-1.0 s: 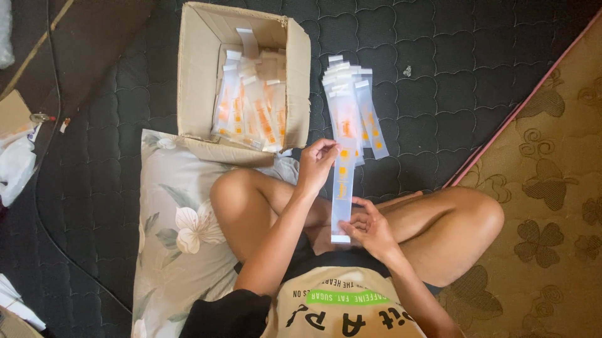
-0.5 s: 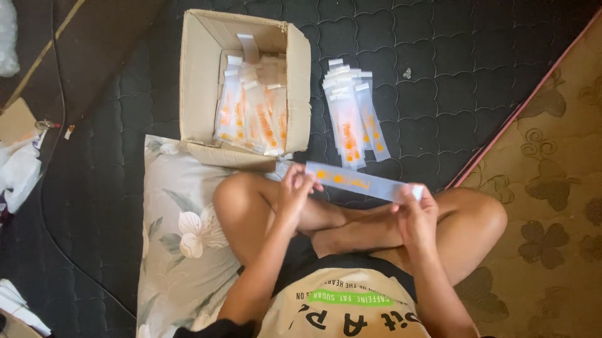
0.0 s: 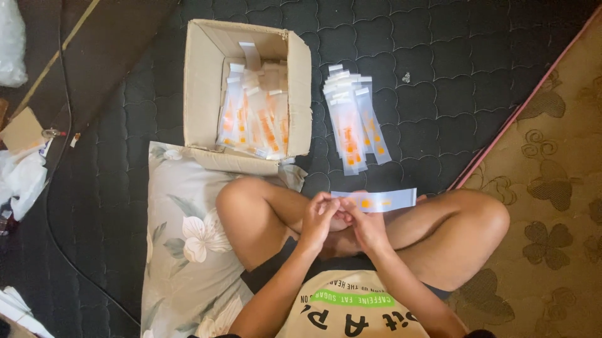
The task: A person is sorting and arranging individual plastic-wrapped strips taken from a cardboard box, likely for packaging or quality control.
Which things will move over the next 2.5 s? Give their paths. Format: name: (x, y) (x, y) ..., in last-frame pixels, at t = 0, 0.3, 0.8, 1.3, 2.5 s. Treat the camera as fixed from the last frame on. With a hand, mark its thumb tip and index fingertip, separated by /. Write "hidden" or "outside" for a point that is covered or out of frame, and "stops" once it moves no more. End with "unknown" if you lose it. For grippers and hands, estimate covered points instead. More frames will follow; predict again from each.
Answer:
translucent plastic strip with orange print: (373, 201) (371, 196) (354, 188) (360, 187) (349, 187)
left hand: (339, 202)/(339, 200) (320, 195)/(319, 192) (304, 183)/(306, 186) (311, 183)/(312, 183) (343, 169)/(342, 174)
right hand: (341, 199)/(345, 200) (367, 192)/(371, 192) (385, 189)/(388, 188) (392, 190)/(395, 186) (352, 200)/(355, 185)

